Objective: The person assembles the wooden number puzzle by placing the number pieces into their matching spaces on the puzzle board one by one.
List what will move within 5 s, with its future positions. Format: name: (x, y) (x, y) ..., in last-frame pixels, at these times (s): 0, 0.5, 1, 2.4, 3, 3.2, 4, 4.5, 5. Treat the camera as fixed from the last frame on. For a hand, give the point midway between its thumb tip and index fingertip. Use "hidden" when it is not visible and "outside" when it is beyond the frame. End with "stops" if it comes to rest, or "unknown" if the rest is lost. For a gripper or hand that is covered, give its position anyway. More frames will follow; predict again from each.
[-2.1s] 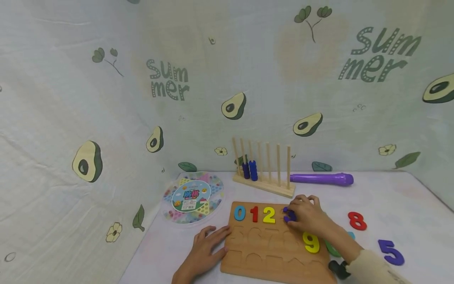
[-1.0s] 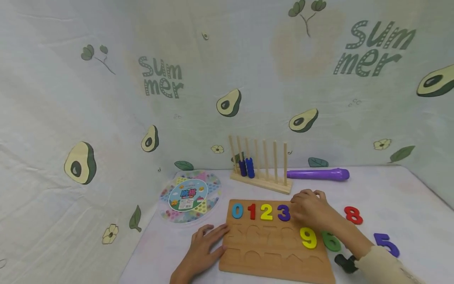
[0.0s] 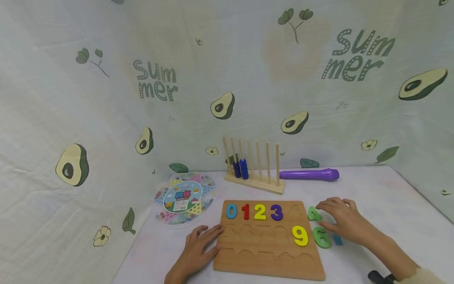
green number 4 piece: (314, 215) (314, 214) (314, 215) (309, 209) (302, 209) (300, 209) (296, 211) stops
right hand: (320, 221) (318, 220) (319, 220) (313, 216) (306, 216) (305, 215) (299, 218) stops

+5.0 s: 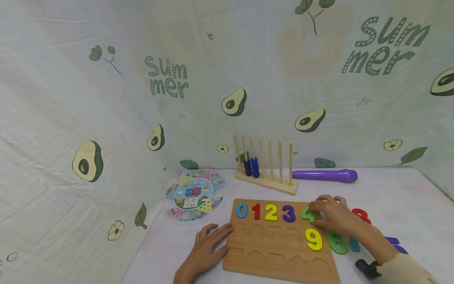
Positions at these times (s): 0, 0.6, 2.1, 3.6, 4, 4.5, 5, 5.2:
purple number 5 piece: (396, 245) hidden (393, 246) (384, 241) (371, 238) (350, 229) (334, 229) (328, 229)
right hand: (312, 223) (321, 221) (384, 245) (387, 250) (374, 246) (351, 238) (334, 236) (329, 236)

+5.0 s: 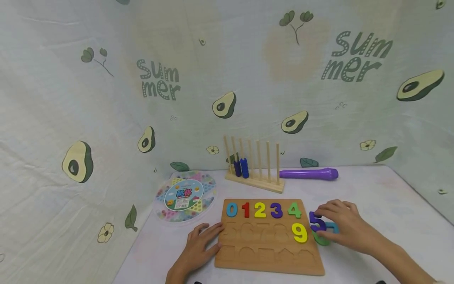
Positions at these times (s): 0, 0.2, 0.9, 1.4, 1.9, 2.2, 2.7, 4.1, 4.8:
purple number 5 piece: (318, 222) (313, 222) (297, 221) (285, 222) (276, 222) (271, 223) (261, 225) (239, 225) (233, 227)
right hand: (318, 229) (314, 228) (298, 228) (286, 228) (277, 229) (270, 229) (261, 230) (238, 230) (231, 232)

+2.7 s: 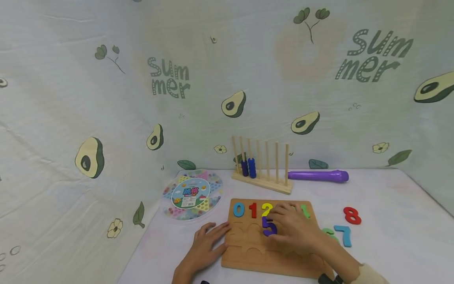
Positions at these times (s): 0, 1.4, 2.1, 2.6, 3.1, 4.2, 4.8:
purple number 5 piece: (270, 226) (246, 226) (240, 228) (236, 230) stops
right hand: (269, 232) (245, 231) (238, 233) (235, 234) (237, 234) (270, 238) (291, 239)

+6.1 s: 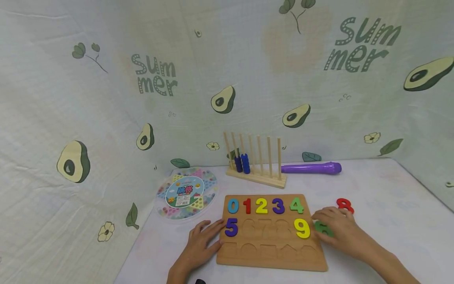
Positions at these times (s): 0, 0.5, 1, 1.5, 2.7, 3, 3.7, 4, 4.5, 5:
green number 6 piece: (323, 230) (324, 229) (325, 230) (324, 229) (300, 225) (293, 225) (282, 226) (277, 226) (267, 226) (262, 225)
right hand: (315, 232) (322, 233) (324, 237) (324, 235) (299, 231) (291, 231) (281, 231) (276, 232) (266, 231) (261, 231)

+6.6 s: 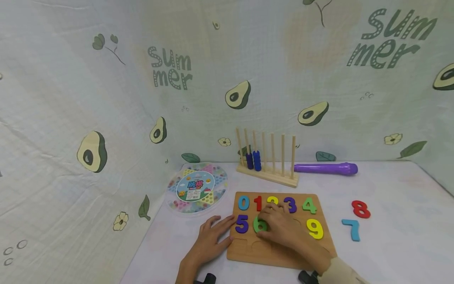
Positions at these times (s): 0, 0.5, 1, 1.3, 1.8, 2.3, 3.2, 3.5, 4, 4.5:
right hand: (259, 231) (260, 231) (274, 233) (282, 233) (295, 236) (307, 237) (324, 235) (330, 233) (342, 229) (353, 232)

